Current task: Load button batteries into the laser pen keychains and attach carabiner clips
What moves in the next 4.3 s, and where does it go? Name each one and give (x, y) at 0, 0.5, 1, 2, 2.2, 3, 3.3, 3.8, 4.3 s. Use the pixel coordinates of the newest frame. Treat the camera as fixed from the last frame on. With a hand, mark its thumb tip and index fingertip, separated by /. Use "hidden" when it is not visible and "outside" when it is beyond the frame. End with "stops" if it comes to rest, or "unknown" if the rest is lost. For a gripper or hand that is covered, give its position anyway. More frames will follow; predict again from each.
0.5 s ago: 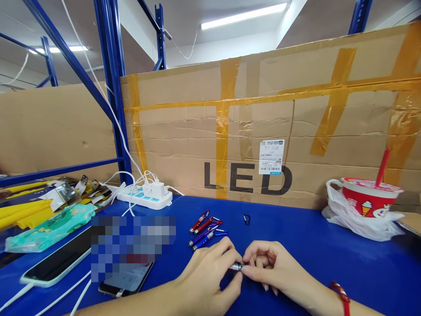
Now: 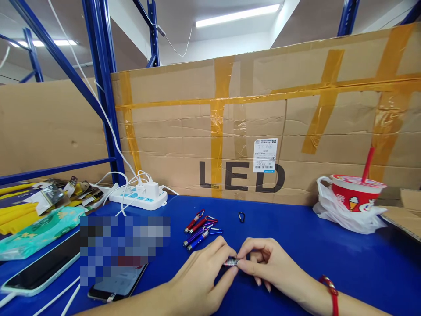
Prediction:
left hand: (233, 267)/(238, 269) (231, 264)/(237, 274) (233, 269)/(239, 280) (231, 265)/(239, 276) (231, 264)/(241, 279) (233, 266)/(241, 273) stops
right hand: (233, 262)/(236, 264) (235, 266)/(242, 267) (236, 265)/(244, 280) (231, 264)/(245, 284) (232, 261)/(249, 293) (247, 229)/(269, 262) (246, 239)/(270, 258) (247, 238)/(271, 253) (239, 254)/(272, 263)

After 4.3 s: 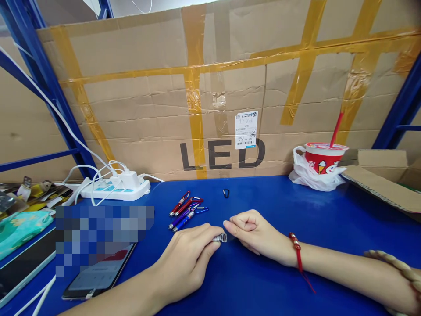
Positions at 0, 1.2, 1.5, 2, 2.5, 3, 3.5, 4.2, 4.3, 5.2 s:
left hand: (215, 242)/(226, 243) (216, 241)/(225, 245) (216, 241)/(224, 247) (216, 241)/(223, 248) (216, 241)/(224, 247) (216, 241)/(221, 250) (216, 240)/(220, 249) (215, 241)/(217, 251) (215, 241)/(218, 252) (216, 242)/(221, 249)

